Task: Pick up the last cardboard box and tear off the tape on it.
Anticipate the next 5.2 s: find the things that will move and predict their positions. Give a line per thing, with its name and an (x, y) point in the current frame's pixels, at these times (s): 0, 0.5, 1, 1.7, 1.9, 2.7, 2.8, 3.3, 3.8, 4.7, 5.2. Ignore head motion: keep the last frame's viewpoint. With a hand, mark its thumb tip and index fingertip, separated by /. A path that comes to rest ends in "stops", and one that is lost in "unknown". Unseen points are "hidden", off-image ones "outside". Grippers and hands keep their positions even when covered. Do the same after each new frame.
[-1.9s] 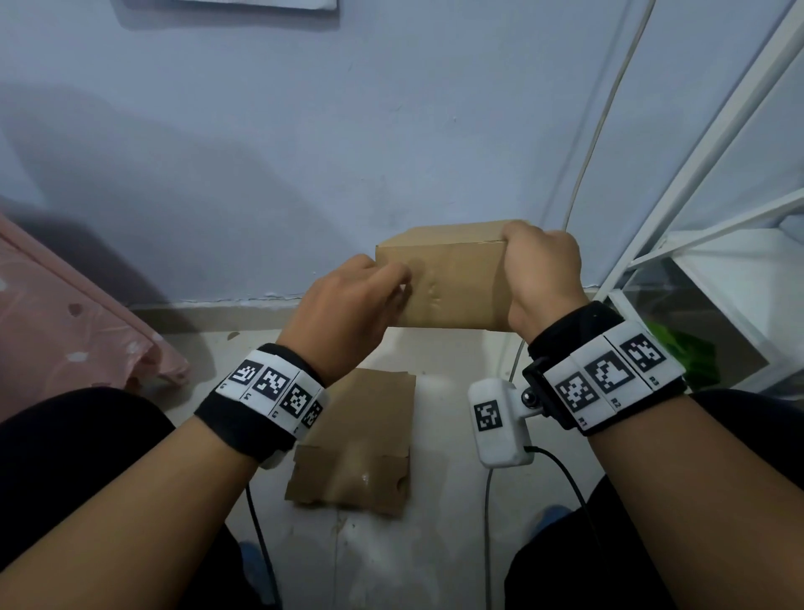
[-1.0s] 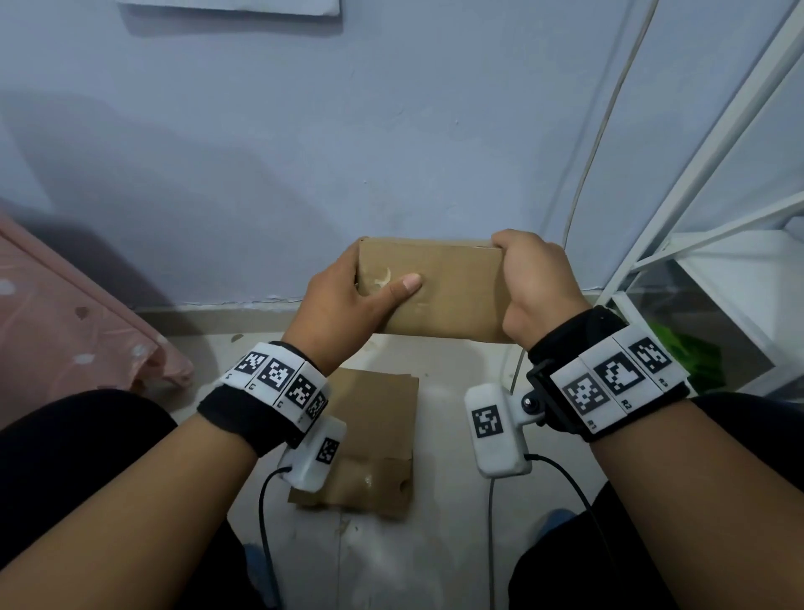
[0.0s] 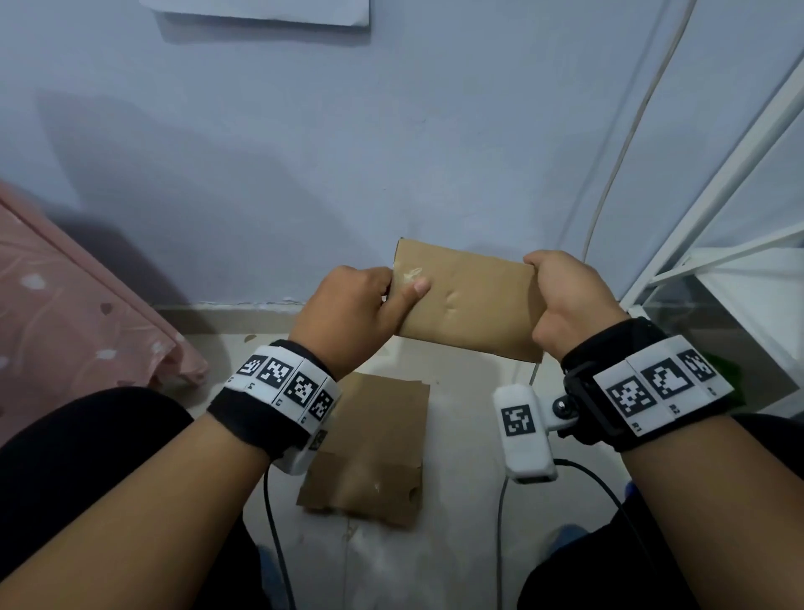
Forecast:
left hand: (422, 281)/(367, 309) (438, 292)/(387, 312) (400, 263)/(367, 312) (400, 269)/(358, 317) (423, 279)/(370, 315) (402, 268)/(362, 320) (397, 266)/(370, 318) (415, 265)/(424, 282) (394, 256)/(395, 287) (385, 258)/(382, 243) (374, 255)/(387, 252)
right hand: (520, 261)/(515, 265) (521, 271)/(517, 270) (518, 273)/(514, 277) (514, 273)/(509, 277) (525, 281)/(516, 285) (527, 274)/(525, 277) (534, 278)/(523, 282) (535, 272)/(529, 270) (522, 284)/(510, 276) (531, 286)/(525, 285) (526, 286)/(519, 293)

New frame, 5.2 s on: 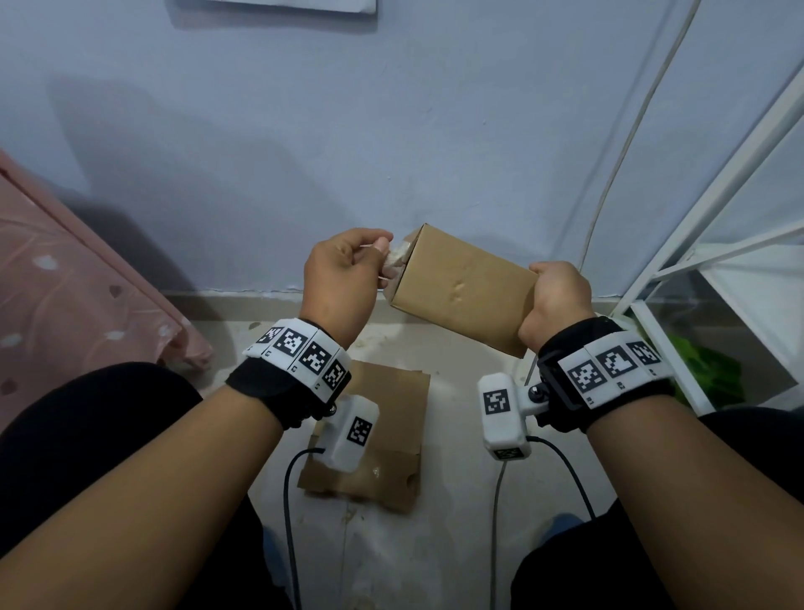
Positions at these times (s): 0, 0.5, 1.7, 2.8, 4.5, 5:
small brown cardboard box: (461, 288) (462, 288) (458, 289) (449, 292) (445, 301) (444, 317)
strip of clear packing tape: (396, 259) (403, 258) (410, 259) (417, 267) (422, 287) (421, 314)
left hand: (376, 241)/(388, 238) (407, 254)/(400, 260) (408, 227)/(380, 206) (432, 249)/(354, 206) (441, 265)/(368, 225) (419, 310)/(378, 245)

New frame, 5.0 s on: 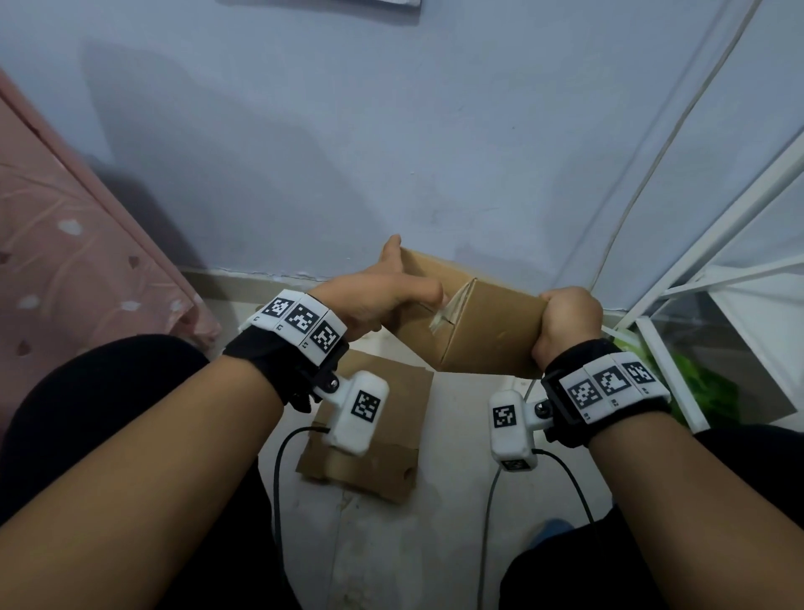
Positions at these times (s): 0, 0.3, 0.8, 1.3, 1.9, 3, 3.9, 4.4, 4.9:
small brown cardboard box: (467, 316) (471, 315) (478, 295) (482, 297) (488, 320) hidden hidden hidden (488, 317)
strip of clear packing tape: (445, 311) (450, 308) (455, 275) (459, 266) (459, 286) (464, 299) (460, 298) (464, 286) (460, 288)
left hand: (448, 307)/(405, 239) (443, 301)/(411, 230) (474, 284)/(414, 218) (476, 272)/(434, 246) (448, 286)/(452, 292) (460, 300)/(461, 303) (431, 287)/(467, 295) (468, 286)/(459, 292) (452, 281)/(465, 279)

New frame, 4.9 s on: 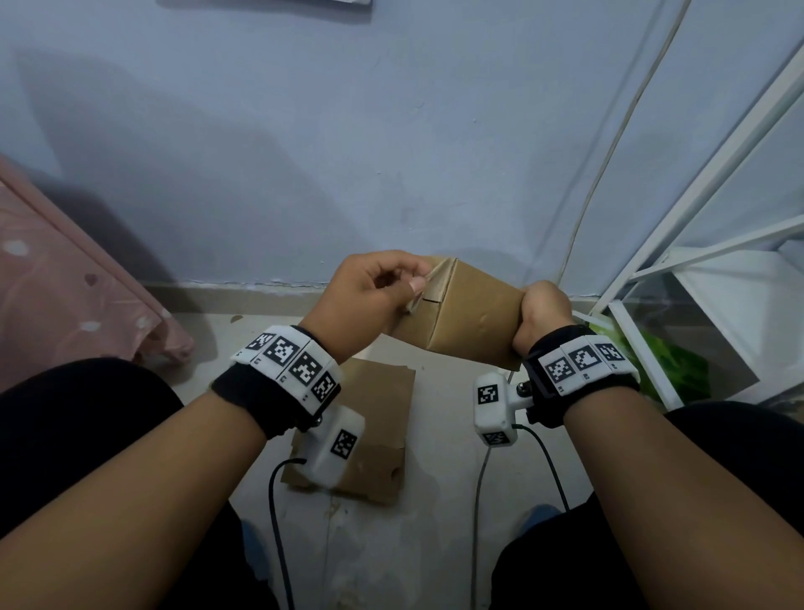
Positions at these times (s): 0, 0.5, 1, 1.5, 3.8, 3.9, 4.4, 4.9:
small brown cardboard box: (460, 312) (461, 309) (457, 300) (450, 294) hidden hidden hidden (452, 314)
strip of clear packing tape: (425, 285) (422, 290) (416, 284) (399, 276) (398, 282) (400, 284) (405, 288) (406, 300)
left hand: (416, 280)/(429, 276) (405, 282)/(436, 275) (397, 277)/(408, 254) (377, 263)/(367, 256) (377, 290)/(389, 271) (376, 289)/(394, 281) (401, 289)/(398, 264) (392, 301)/(391, 286)

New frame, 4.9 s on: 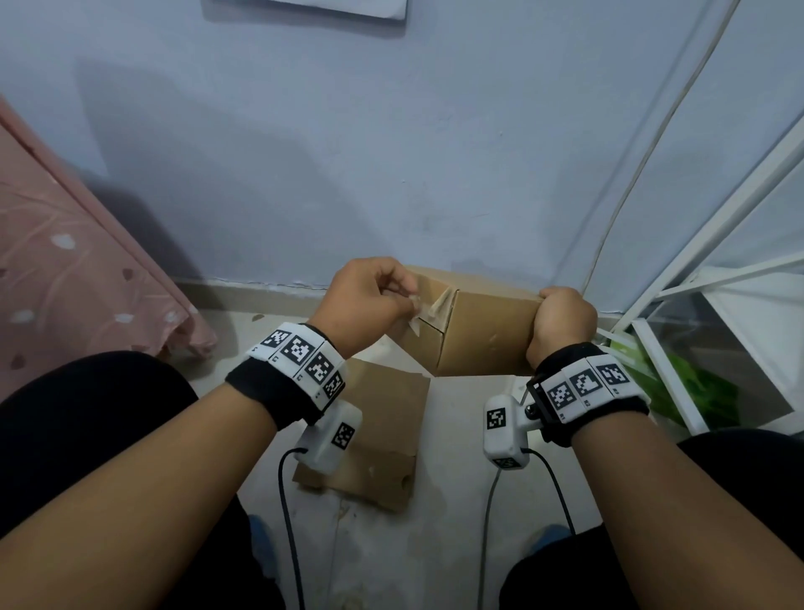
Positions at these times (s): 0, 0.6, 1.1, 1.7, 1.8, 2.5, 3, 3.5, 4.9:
small brown cardboard box: (471, 325) (454, 296) (412, 293) (407, 280) (406, 284) (431, 297) (441, 302) (452, 298) (416, 314)
strip of clear packing tape: (427, 308) (431, 280) (421, 289) (402, 273) (401, 279) (397, 289) (383, 284) (364, 274) (408, 303)
left hand: (413, 309)/(413, 294) (427, 270)/(368, 220) (420, 275)/(369, 263) (423, 285)/(390, 297) (411, 286)/(388, 305) (384, 286)/(362, 302) (355, 274)/(338, 289) (316, 269)/(361, 245) (406, 300)/(383, 311)
right hand: (538, 323)/(540, 309) (527, 307)/(536, 296) (437, 282)/(467, 240) (427, 333)/(445, 256) (431, 337)/(441, 262) (476, 341)/(477, 273) (487, 343)/(493, 281) (493, 345)/(504, 281) (418, 365)/(428, 275)

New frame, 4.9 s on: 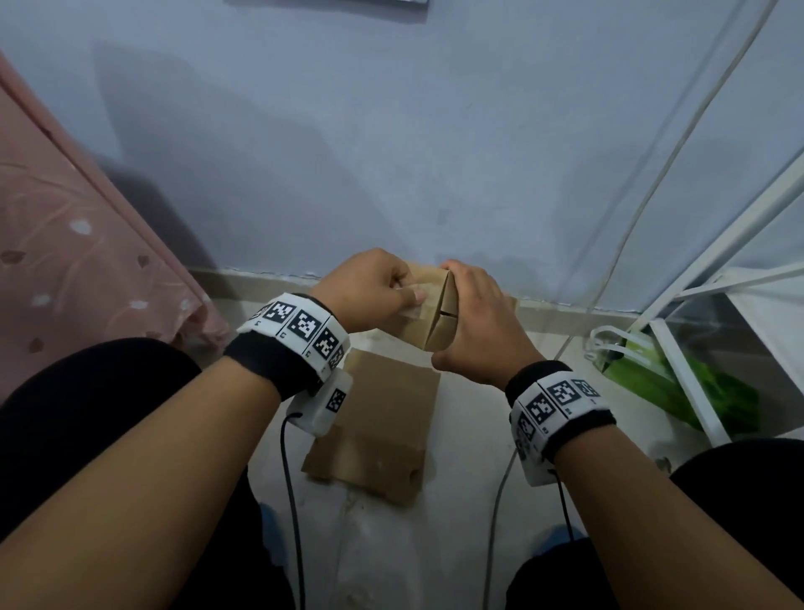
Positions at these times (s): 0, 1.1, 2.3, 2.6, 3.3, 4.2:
small brown cardboard box: (433, 308) (431, 319) (381, 395) stops
strip of clear packing tape: (423, 297) (420, 311) (395, 260) (421, 277) (487, 315) (427, 296)
left hand: (422, 293)/(398, 304) (402, 305)/(380, 311) (373, 258)/(388, 256) (395, 299)/(414, 274) (403, 274)/(408, 255) (425, 299)/(428, 299)
right hand: (432, 360)/(445, 269) (454, 371)/(463, 292) (411, 390)/(414, 350) (419, 287)/(434, 254) (505, 318)/(507, 309) (436, 304)/(440, 291)

